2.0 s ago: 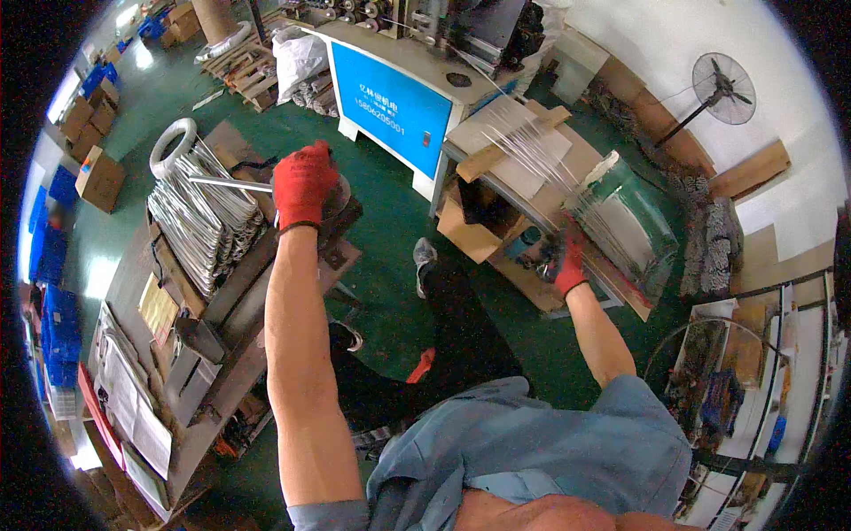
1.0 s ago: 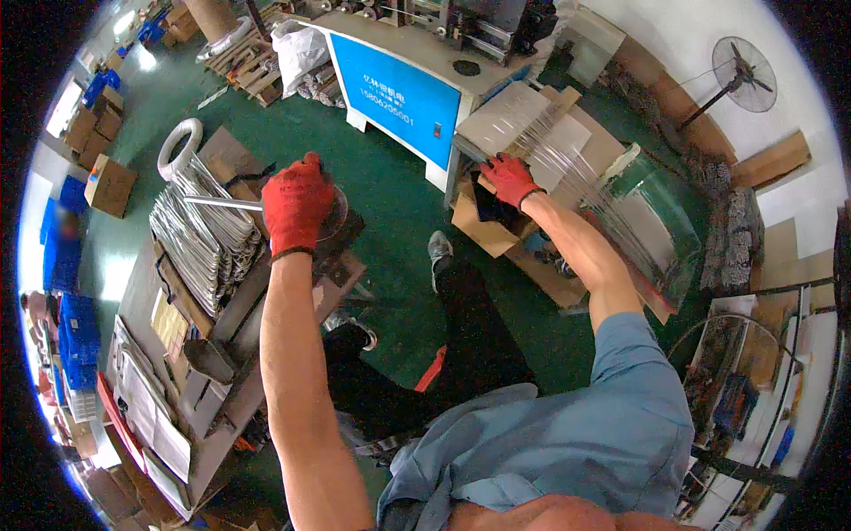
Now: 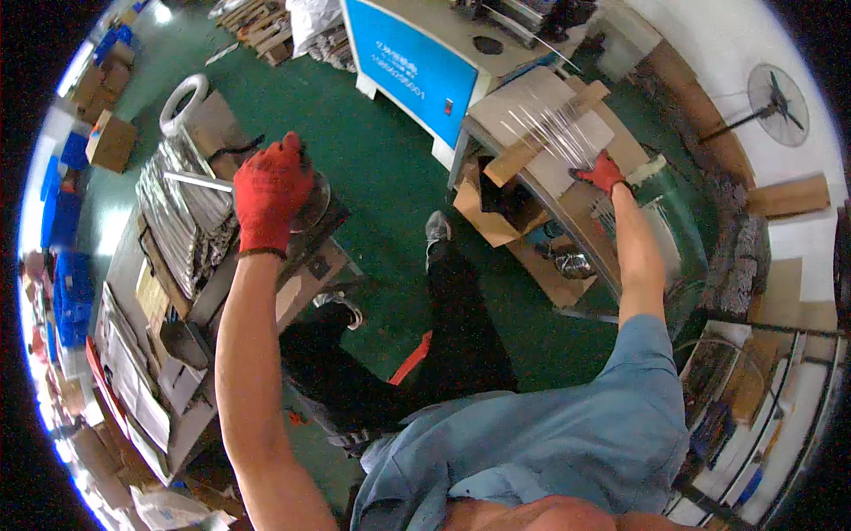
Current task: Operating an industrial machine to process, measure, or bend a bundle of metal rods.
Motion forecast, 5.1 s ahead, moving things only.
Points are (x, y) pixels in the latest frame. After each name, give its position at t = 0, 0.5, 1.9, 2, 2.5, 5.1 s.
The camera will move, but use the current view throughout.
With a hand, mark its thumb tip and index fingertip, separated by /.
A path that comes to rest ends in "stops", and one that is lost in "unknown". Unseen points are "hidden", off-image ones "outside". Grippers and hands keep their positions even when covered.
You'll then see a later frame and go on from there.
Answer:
bundle of thin metal rods: (569, 143) (563, 160) (143, 170) (95, 142) (132, 205) (122, 122)
left hand: (300, 155)/(289, 148) (307, 149)/(307, 149) (269, 284)/(253, 256) (236, 271)/(225, 241) (235, 232)/(230, 213) (251, 231)/(239, 210)
right hand: (571, 173)/(599, 147) (576, 185)/(583, 175) unknown

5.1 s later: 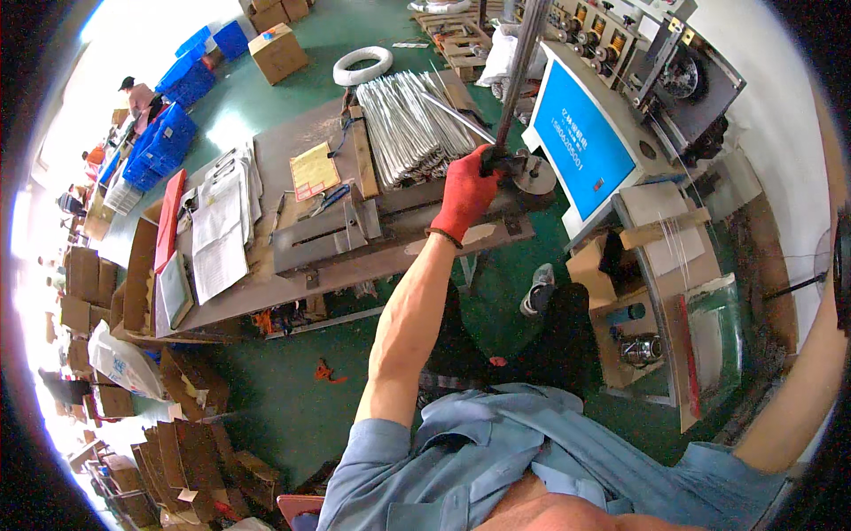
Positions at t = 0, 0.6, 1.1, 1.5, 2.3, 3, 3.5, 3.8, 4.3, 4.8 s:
bundle of thin metal rods: (527, 46) (502, 71) (452, 46) (479, 170) (506, 172) (506, 173) (515, 172) stops
left hand: (500, 169)/(501, 152) (492, 150)/(493, 133) (336, 156)/(339, 140) (344, 268)/(340, 260) (427, 199)/(423, 197) (433, 200)/(429, 196) (431, 208)/(426, 197) (482, 190)/(472, 180) (485, 183)/(480, 177) (480, 187)/(479, 179)

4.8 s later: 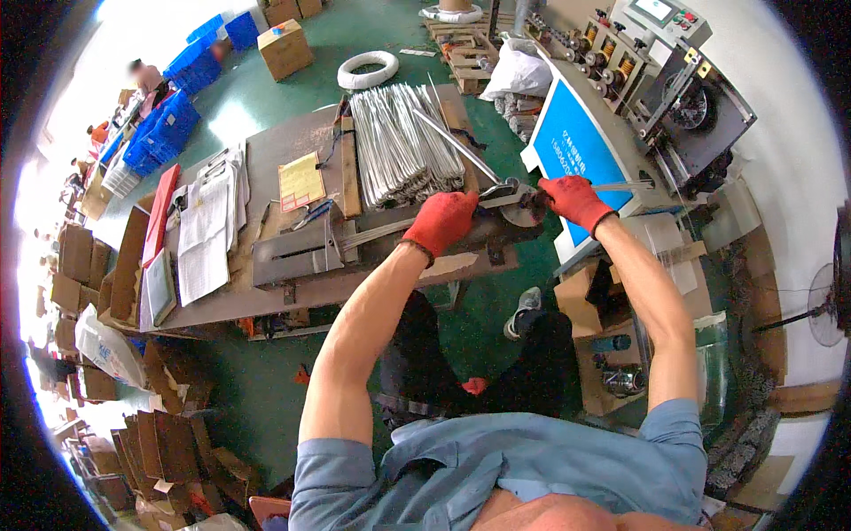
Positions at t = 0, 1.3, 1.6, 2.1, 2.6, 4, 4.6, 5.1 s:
bundle of thin metal rods: (505, 200) (512, 196) (512, 194) (509, 198) (450, 216) (416, 147) (409, 157) hidden
steel lever handle of the rod bender: (456, 143) (573, 173) (583, 209) (524, 282) (454, 249) (446, 136) stops
left hand: (469, 212)/(468, 204) (471, 215)/(465, 203) (474, 209)/(470, 201) (480, 212)/(471, 201) (436, 229)/(437, 217) (408, 116)/(427, 111) (403, 157)/(409, 131) (399, 150)/(400, 121)
right hand: (544, 196)/(546, 190) (596, 216)/(583, 160) (598, 258)/(607, 199) (514, 313)/(492, 326) (399, 262)/(382, 267) (428, 183)/(450, 152) (403, 206)/(429, 169) (410, 216)/(429, 167)

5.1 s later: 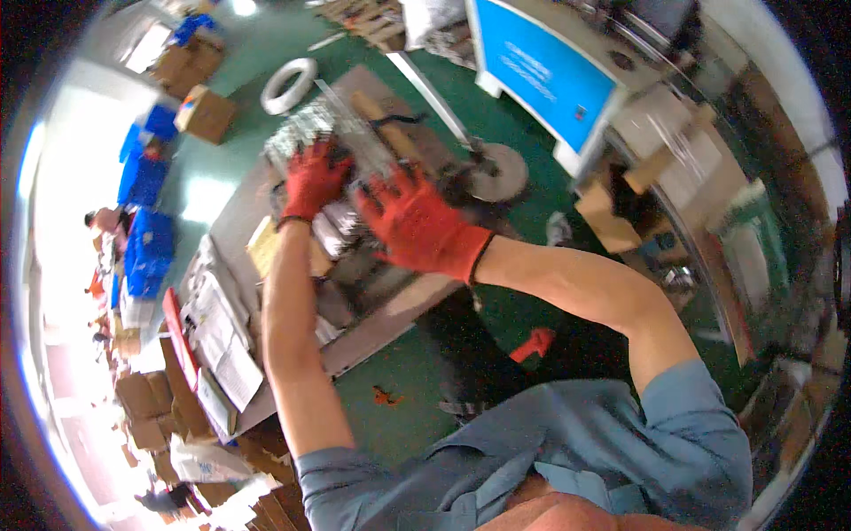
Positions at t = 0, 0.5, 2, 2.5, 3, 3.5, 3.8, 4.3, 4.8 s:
left hand: (334, 170)/(318, 140) (423, 122)/(409, 91) (454, 120)/(432, 119) stops
right hand: (375, 247)/(362, 187) (570, 255)/(578, 244) (579, 247)/(593, 241) (581, 248)/(591, 242) (583, 248)/(591, 240) (582, 248)/(590, 245) (581, 248)/(590, 245) (582, 249)/(591, 244) (568, 266)/(577, 242)

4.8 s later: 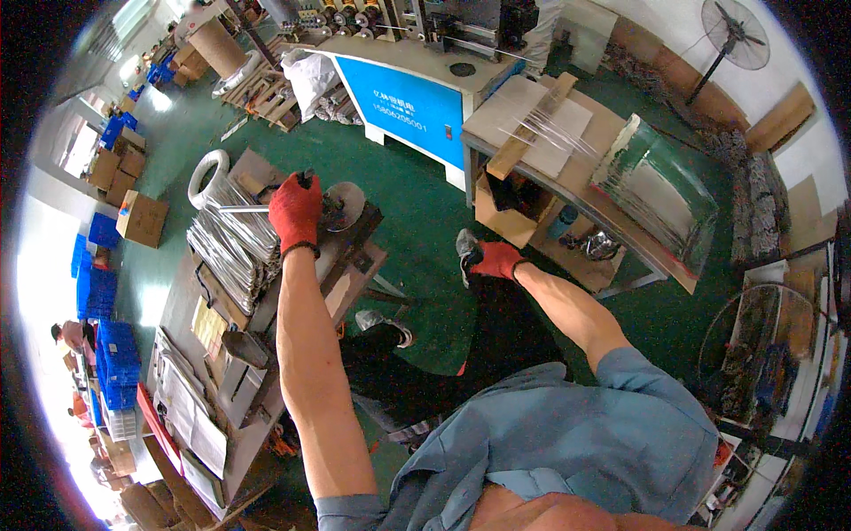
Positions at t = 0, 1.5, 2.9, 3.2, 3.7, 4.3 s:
right hand: (471, 269)/(475, 246) (468, 278)/(474, 253) (469, 285)/(475, 239) (470, 281)/(473, 242) (482, 245)/(476, 221) (495, 203)/(479, 157)

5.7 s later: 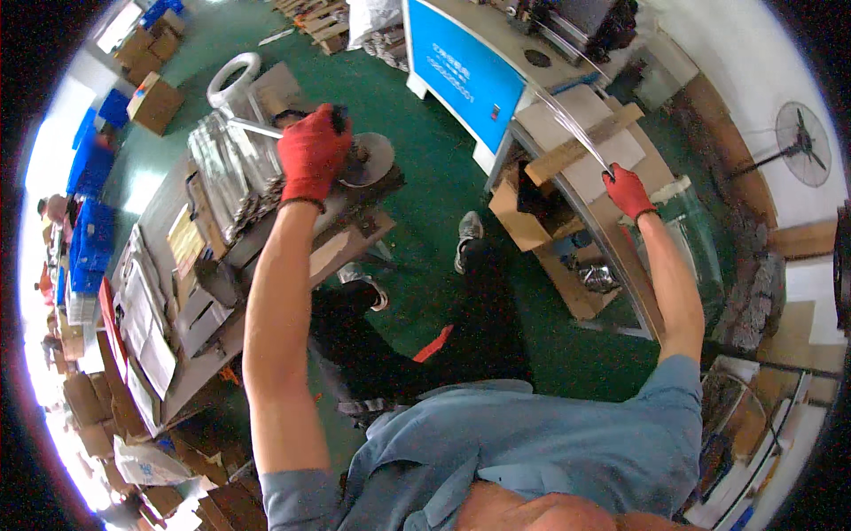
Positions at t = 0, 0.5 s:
bundle of thin metal rods: (592, 149) (515, 156)
left hand: (347, 118)/(331, 118) (466, 160)/(455, 114)
right hand: (604, 175)/(612, 173) (557, 157)/(561, 145)

